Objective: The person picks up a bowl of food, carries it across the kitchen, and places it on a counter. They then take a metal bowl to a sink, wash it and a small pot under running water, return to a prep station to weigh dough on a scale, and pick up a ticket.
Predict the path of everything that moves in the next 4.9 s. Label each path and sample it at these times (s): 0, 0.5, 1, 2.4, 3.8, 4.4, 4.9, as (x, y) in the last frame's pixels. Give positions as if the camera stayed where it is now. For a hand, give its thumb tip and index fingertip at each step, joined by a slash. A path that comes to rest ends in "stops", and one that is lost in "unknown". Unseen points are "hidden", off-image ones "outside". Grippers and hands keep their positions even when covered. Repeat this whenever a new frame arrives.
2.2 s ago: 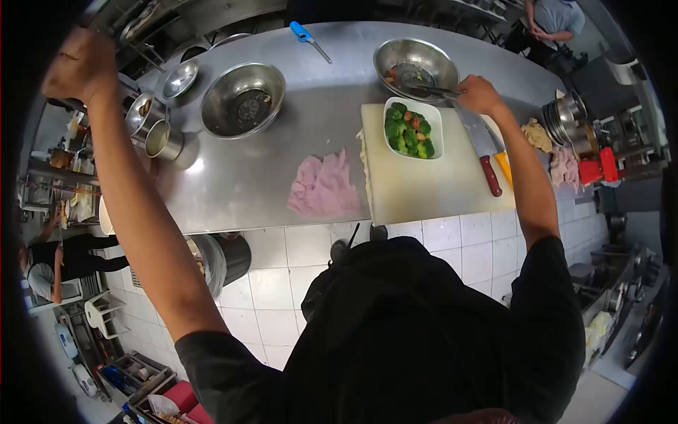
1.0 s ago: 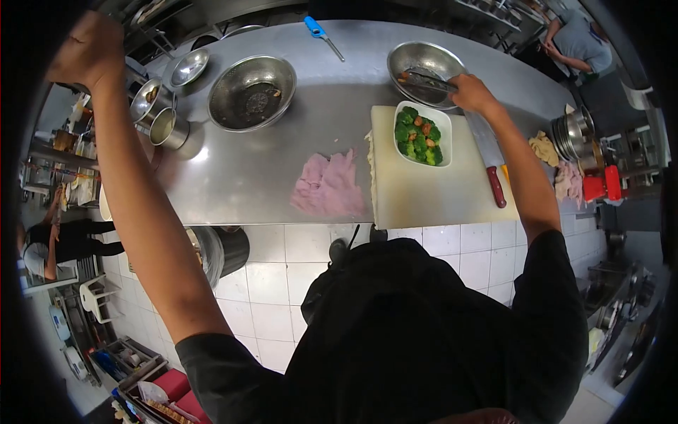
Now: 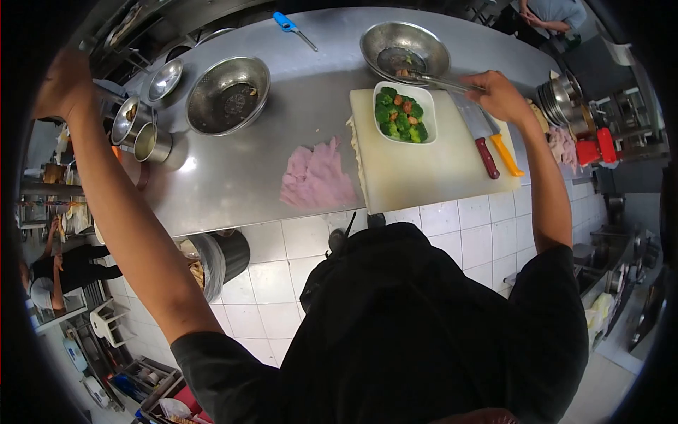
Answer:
white square bowl of broccoli: (405, 113) (405, 113) (405, 113) (405, 113) (227, 291) outside outside
metal tongs: (439, 83) (449, 113) hidden hidden hidden hidden hidden
right hand: (470, 95)/(463, 82) (484, 134)/(476, 114) unknown

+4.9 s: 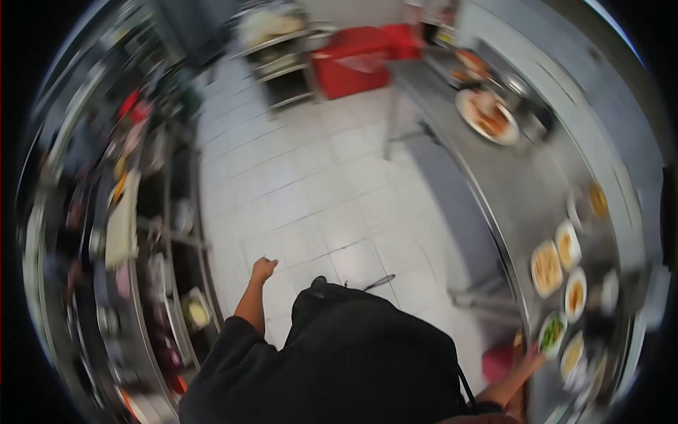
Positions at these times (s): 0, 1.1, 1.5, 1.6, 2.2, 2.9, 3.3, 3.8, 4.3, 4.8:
perforated steel colander bowl: (99, 247) (99, 247) (99, 247) (99, 247) (99, 248) (85, 230) (106, 156) (165, 88) (183, 63) (182, 59)
steel mixing bowl: hidden hidden hidden hidden (102, 243) (95, 221) (118, 143) hidden hidden hidden
left hand: (277, 261)/(268, 264) (197, 236)/(197, 240) (143, 229)/(147, 234) (128, 231)/(133, 234) (96, 250)/(99, 253) (87, 231)/(89, 232) (102, 155)/(101, 154) (151, 91)/(150, 91) (172, 65)/(171, 66) (174, 58)/(173, 59)
right hand: (541, 343)/(541, 343) (367, 223)/(369, 229) (296, 162)/(298, 164) (260, 153)/(261, 155) (246, 168)/(245, 169) (224, 132)/(223, 132) (193, 101)/(193, 103) (206, 75)/(207, 76) (227, 74)/(225, 74) (202, 42)/(204, 43)

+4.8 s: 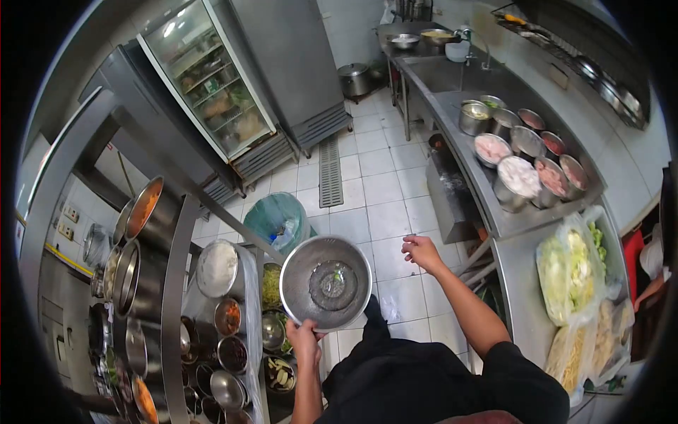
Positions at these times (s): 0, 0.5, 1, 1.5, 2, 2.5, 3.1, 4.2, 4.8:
perforated steel colander bowl: (325, 283) (327, 149) (320, 113) (348, 71) (413, 52) (450, 80) (447, 85) (449, 81) (447, 76)
blue sponge: hidden hidden hidden hidden hidden hidden hidden (461, 69) (452, 82)
left hand: (312, 321)/(306, 317) (311, 174)/(306, 172) (311, 128)/(306, 129) (334, 78)/(332, 76) (398, 52)/(398, 51) (441, 78)/(442, 80) (451, 86)/(452, 87) (439, 79)/(439, 80) (437, 71)/(440, 71)
right hand: (408, 247)/(406, 242) (435, 208)/(435, 209) (392, 96)/(398, 96) (440, 56)/(453, 60) (476, 62)/(484, 65) (459, 64)/(459, 66) (452, 64)/(452, 65) (457, 69)/(461, 69) (443, 81)/(446, 83)

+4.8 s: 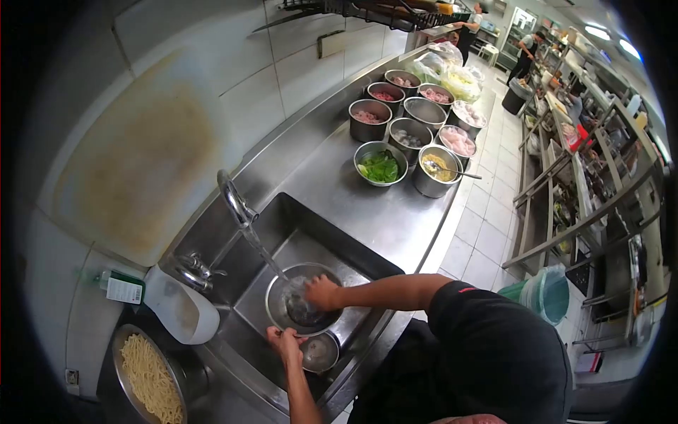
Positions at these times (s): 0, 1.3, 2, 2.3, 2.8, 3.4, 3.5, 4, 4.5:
perforated steel colander bowl: (303, 299) (314, 297) (315, 280) (313, 281) (313, 274) (299, 279) (315, 294) (328, 200) (317, 189)
steel mixing bowl: hidden hidden hidden hidden hidden (305, 280) (305, 280) (305, 280) (304, 300)
blue sponge: (301, 286) (281, 270) (284, 251) (286, 241) (319, 303) (366, 285) stops
left hand: (293, 331)/(282, 328) (296, 318)/(291, 322) (291, 295)/(282, 296) (293, 304)/(288, 304) (291, 277)/(285, 269) (287, 315)/(284, 317) (306, 333)/(305, 332) (318, 234)/(318, 236) (291, 317)/(288, 321)
right hand: (316, 303)/(309, 299) (291, 278)/(284, 270) (282, 285)/(275, 279) (294, 248)/(294, 232) (329, 300)/(321, 297) (378, 287)/(370, 285) stops

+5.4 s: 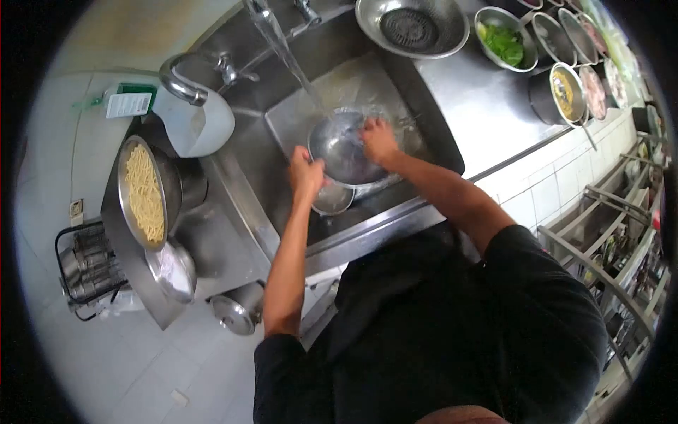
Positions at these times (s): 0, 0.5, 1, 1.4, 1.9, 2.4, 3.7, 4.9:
perforated steel colander bowl: (411, 21) (411, 21) (411, 21) (411, 21) (411, 21) (411, 21) (495, 152) (474, 198)
steel mixing bowl: (350, 147) (381, 150) (351, 122) (376, 167) (361, 144) (376, 128) (509, 171) (527, 251)
blue sponge: (363, 131) (369, 132) (406, 131) hidden hidden hidden hidden hidden
left hand: (322, 162)/(313, 155) (341, 147)/(336, 137) (321, 133)/(321, 124) (342, 183)/(343, 179) (324, 155)/(320, 148) (350, 130)/(354, 122) (444, 163)/(449, 151) (342, 27)/(320, 24)
right hand: (362, 149)/(358, 137) (372, 145)/(369, 137) (406, 155)/(403, 151) (225, 157)/(217, 152) (304, 111)/(309, 108) (462, 46)/(482, 67) (526, 200)/(528, 191) (509, 247)/(539, 219)

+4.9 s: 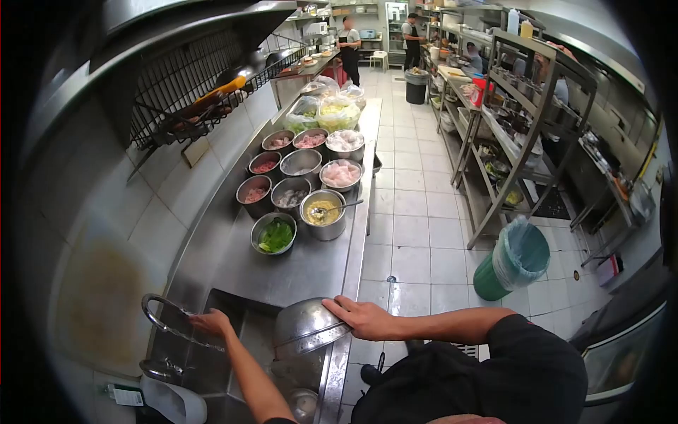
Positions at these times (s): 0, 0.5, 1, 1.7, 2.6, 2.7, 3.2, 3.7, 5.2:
perforated steel colander bowl: (311, 329) (433, 255) (521, 242) (475, 165) (442, 112) (439, 108) (444, 92) (440, 82) (473, 72)
left hand: (206, 312)/(197, 317) (345, 278)/(340, 274) (373, 306)/(369, 307) (397, 195)/(396, 200) (391, 181)/(390, 183) (392, 171)/(391, 172) (425, 80)/(425, 87) (432, 76)/(431, 77) (468, 71)/(468, 73)
right hand: (352, 321)/(328, 297) (452, 276)/(448, 273) (517, 262)/(513, 261) (480, 180)/(478, 181) (449, 117)/(447, 119) (445, 112)/(443, 114) (447, 95)/(446, 96) (447, 80)/(446, 82) (445, 86)/(447, 90)

